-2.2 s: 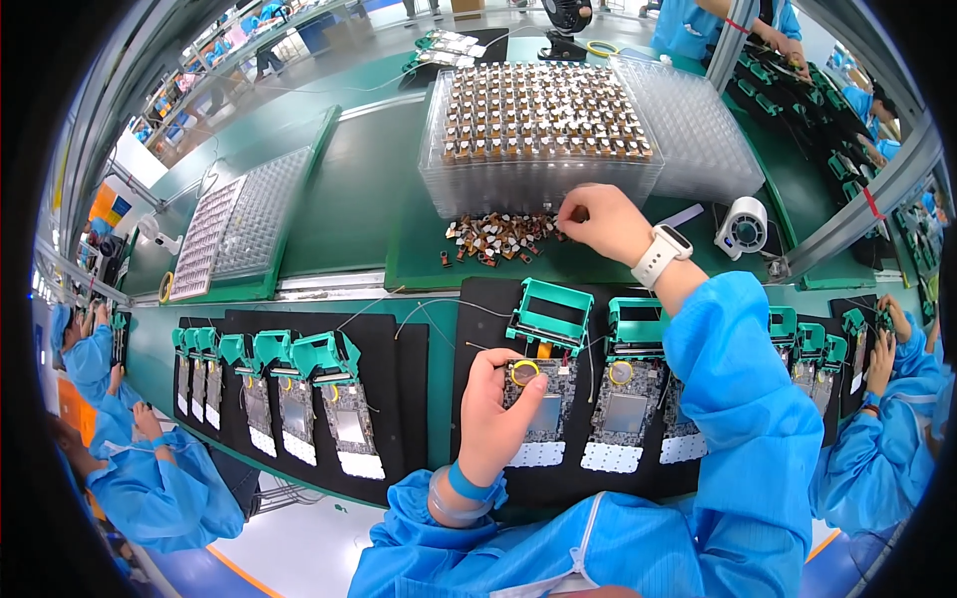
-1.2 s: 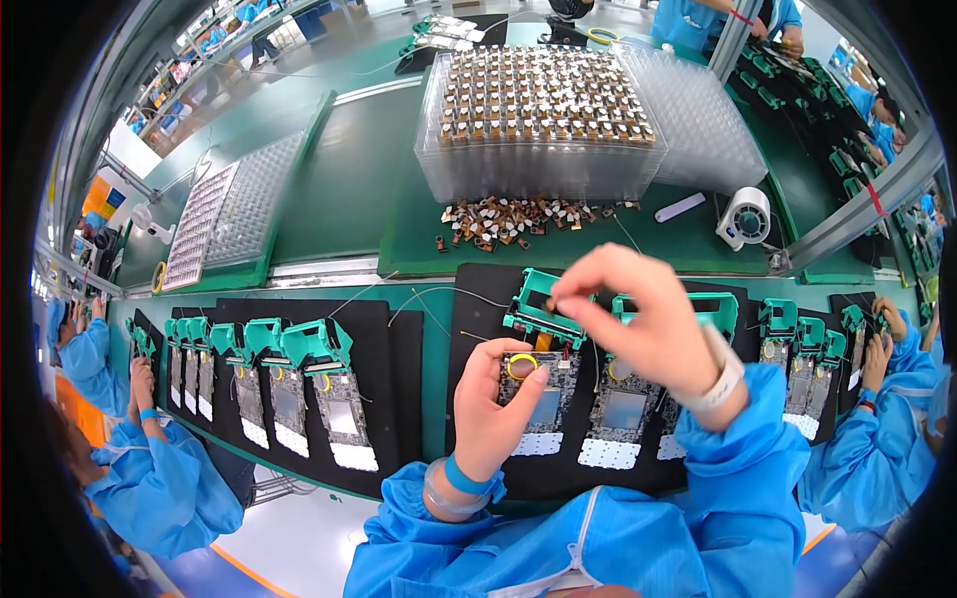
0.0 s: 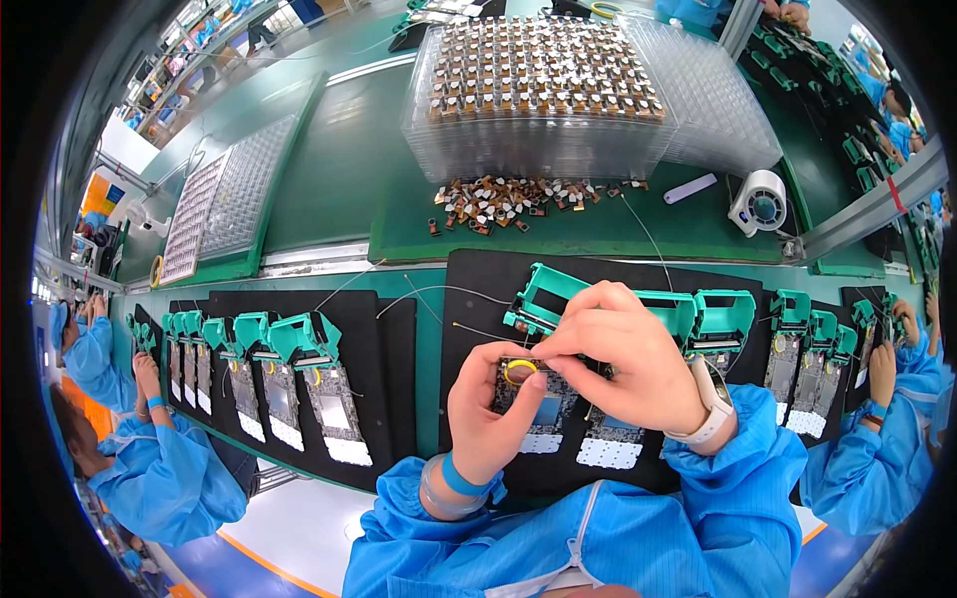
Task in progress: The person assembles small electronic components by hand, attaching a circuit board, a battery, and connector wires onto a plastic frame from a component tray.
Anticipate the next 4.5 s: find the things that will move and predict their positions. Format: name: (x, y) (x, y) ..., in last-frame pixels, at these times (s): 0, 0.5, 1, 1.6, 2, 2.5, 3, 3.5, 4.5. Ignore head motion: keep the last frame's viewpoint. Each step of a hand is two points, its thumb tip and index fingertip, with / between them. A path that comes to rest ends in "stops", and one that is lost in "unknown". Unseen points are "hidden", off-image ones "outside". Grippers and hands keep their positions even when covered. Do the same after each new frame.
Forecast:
circuit board with green frame: (618, 404) (618, 404) (618, 404) (618, 404) (618, 404) (643, 373) (641, 370) (634, 376) (628, 367)
small flex connector: hidden hidden hidden hidden (527, 225) (666, 319) (642, 357) (640, 369) hidden
left hand: (542, 380)/(524, 353) (544, 382)/(523, 353) (545, 381)/(524, 358) (547, 366)/(516, 342) (566, 398)/(555, 381) (632, 388)/(606, 357) (630, 388)/(617, 356) (627, 382)/(612, 362) (633, 371)/(613, 345)
right hand: (558, 364)/(546, 351) (561, 365)/(547, 351) (568, 375)/(543, 350) (525, 227)/(523, 217) (540, 227)/(537, 215) (677, 330)/(677, 312) (660, 364)/(654, 353) (655, 374)/(649, 354) (528, 226)/(531, 213)

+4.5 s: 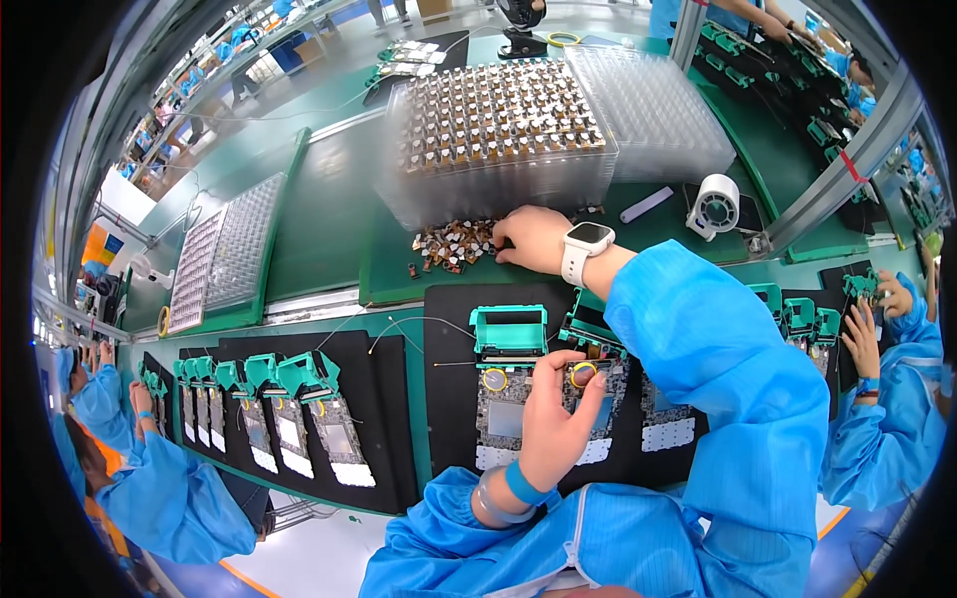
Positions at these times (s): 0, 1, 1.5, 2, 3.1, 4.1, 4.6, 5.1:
circuit board with green frame: (665, 398) (677, 374) (676, 381) (673, 384) hidden (667, 385) (664, 384) (660, 393)
small flex connector: hidden (684, 313) (691, 360) (688, 367) (689, 364) (686, 368) (684, 377) (685, 379)
left hand: (601, 380)/(581, 359) (676, 396)/(647, 357) (680, 394)/(669, 364) (675, 396)/(667, 370) unknown
right hand: (500, 260)/(503, 248) (694, 321)/(693, 304) (701, 366)/(699, 354) (699, 373)/(694, 361) (697, 369)/(695, 357) (695, 371)/(691, 363) (697, 386)/(692, 374) (691, 392)/(698, 361)

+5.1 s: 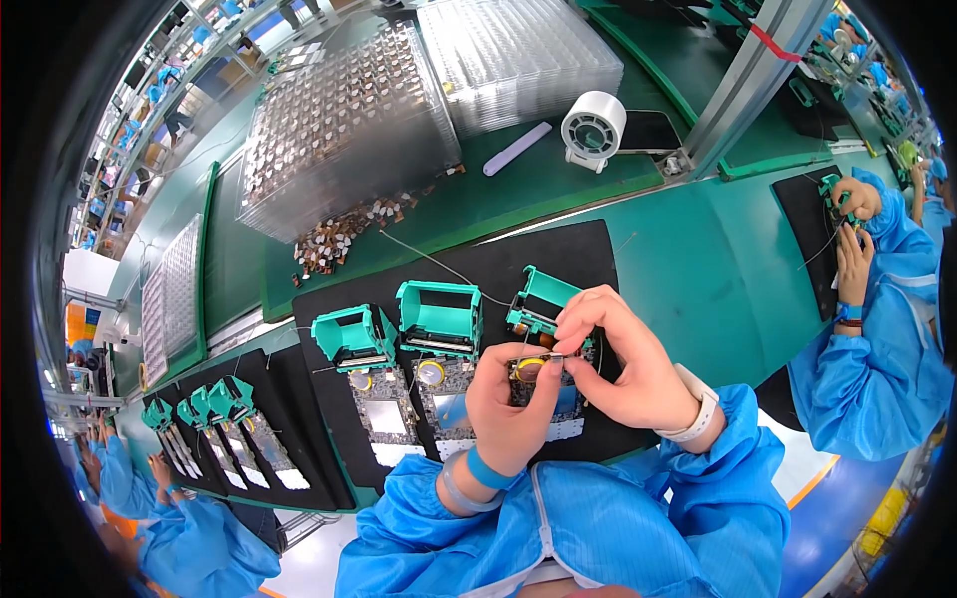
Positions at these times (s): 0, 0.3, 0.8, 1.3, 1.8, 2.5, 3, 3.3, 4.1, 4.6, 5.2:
circuit board with green frame: (375, 387) (375, 387) (375, 387) (441, 358) (726, 284) (718, 294) stops
circuit board with green frame: (444, 378) (444, 378) (444, 378) (546, 339) (763, 283) (757, 292) stops
circuit board with green frame: (550, 366) (549, 363) (562, 361) (647, 327) (799, 282) (793, 292) stops
black foam tray: (474, 363) (474, 363) (474, 363) (522, 334) (735, 286) (713, 287) stops
circuit board with green frame: hidden hidden hidden hidden (386, 405) (410, 392) (405, 377) (381, 368) stops
small flex connector: hidden hidden hidden hidden hidden hidden (386, 231) (356, 334) (355, 349) (364, 357) hidden
left hand: (556, 367)/(536, 346) (555, 371)/(536, 349) (390, 404)/(374, 384) (382, 396)/(365, 367) (567, 417)/(576, 378) (421, 389)/(379, 383) (409, 377)/(391, 359) (388, 363)/(374, 349) (388, 368)/(374, 352) (381, 364)/(368, 355) (377, 361)/(365, 353)
right hand: (575, 366)/(563, 333) (572, 364)/(567, 339) (630, 352)/(646, 321) (693, 327)/(698, 298) (810, 283)/(811, 262) (401, 237)/(407, 229) (388, 240)/(391, 228) (369, 339)/(358, 327) (373, 350)/(355, 347) (381, 361)/(353, 348) (383, 258)/(385, 245)

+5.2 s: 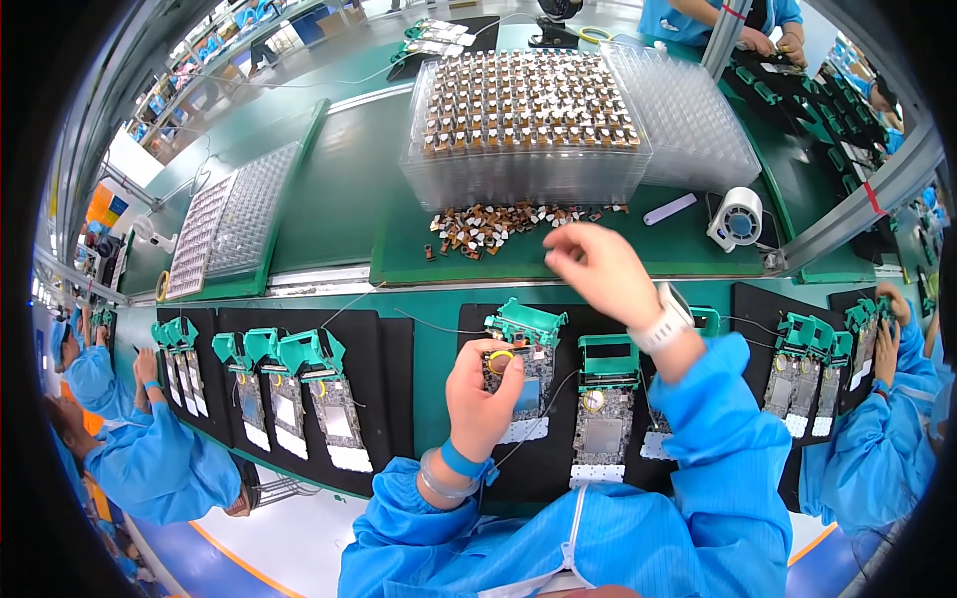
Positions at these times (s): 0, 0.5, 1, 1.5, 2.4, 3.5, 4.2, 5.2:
circuit board with green frame: (604, 408) (604, 408) (612, 394) (604, 393) (600, 398) (573, 381) stops
circuit board with green frame: (665, 411) (665, 411) (665, 411) (665, 411) (665, 411) (665, 411) (663, 375) (663, 378)
small flex connector: hidden (575, 224) (640, 334) (615, 370) (614, 382) hidden hidden hidden
small flex connector: hidden hidden hidden hidden hidden (654, 270) (685, 345) (686, 355)
left hand: (519, 358)/(507, 347) (536, 385)/(505, 369) (615, 407)/(598, 373) (605, 396)/(597, 373) (604, 394)/(592, 380) (597, 406)/(593, 381) (673, 377)/(662, 355) (672, 379)/(663, 361)
right hand: (551, 262)/(552, 250) (581, 218)/(581, 215) (646, 339)/(645, 324) (626, 374)/(623, 362) (623, 394)/(623, 368) (664, 279)/(662, 269) (691, 351)/(692, 338) (691, 365)/(688, 348)

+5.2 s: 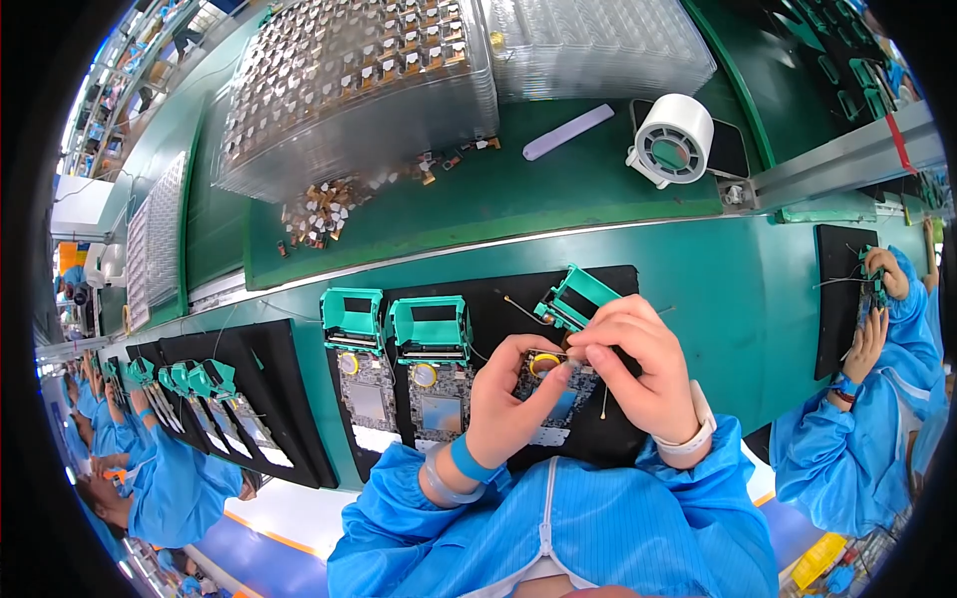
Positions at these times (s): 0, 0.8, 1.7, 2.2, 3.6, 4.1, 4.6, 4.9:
circuit board with green frame: (362, 371) (362, 371) (362, 371) (616, 389) (722, 348) stops
circuit board with green frame: (435, 381) (435, 381) (435, 381) (681, 400) (765, 361) stops
circuit board with green frame: (562, 363) (559, 364) (573, 364) (755, 392) (809, 360) stops
black foam tray: (478, 377) (478, 377) (478, 377) (655, 402) (775, 413) stops
circuit board with green frame: (188, 411) (188, 411) (188, 411) (188, 411) (196, 411) (351, 437) (342, 446) (243, 419)
circuit board with green frame: (212, 408) (212, 408) (212, 408) (212, 408) (237, 400) (466, 419) (406, 452) (406, 452)
circuit board with green frame: (241, 411) (241, 411) (241, 411) (241, 411) (273, 408) (545, 450) (445, 483) (445, 483)
black foam tray: (232, 405) (232, 405) (232, 405) (232, 405) (265, 395) (457, 396) (441, 391) (441, 391)
left hand: (566, 373)/(553, 349) (562, 368)/(549, 350) (349, 374)/(339, 365) (409, 401)/(409, 381) (229, 415)/(224, 420) (332, 389)/(321, 387) (407, 408)/(387, 389) (291, 406)/(266, 389)
right hand: (585, 362)/(575, 345) (678, 185)/(712, 136) (658, 350)/(666, 322) (538, 387)/(522, 357) (353, 400)/(375, 400) (659, 372)/(658, 378) (457, 213)/(453, 195) (445, 169)/(452, 156)

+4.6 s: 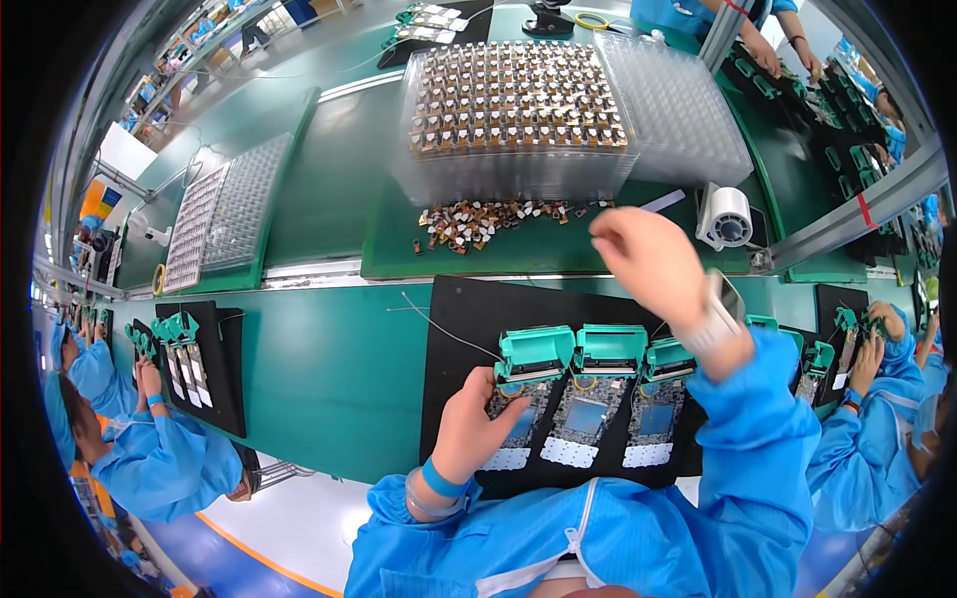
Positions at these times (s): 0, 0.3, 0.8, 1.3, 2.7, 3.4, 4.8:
circuit board with green frame: (522, 395) (434, 358) (276, 390) (515, 372) (506, 371) (507, 371) (507, 362)
small flex connector: hidden (566, 210) (570, 215) (547, 332) (511, 370) (521, 369) hidden
left hand: (523, 397)/(503, 381) (428, 376)/(400, 357) (258, 410)/(241, 396) (527, 390)/(512, 370) (523, 391)/(510, 370) (524, 386)/(509, 371) (594, 405)/(569, 372)
right hand: (607, 244)/(604, 231) (568, 216)/(572, 208) (573, 215)/(576, 209) (565, 336)/(554, 318) (541, 374)/(515, 363) (539, 378)/(512, 345) (589, 332)/(586, 320)

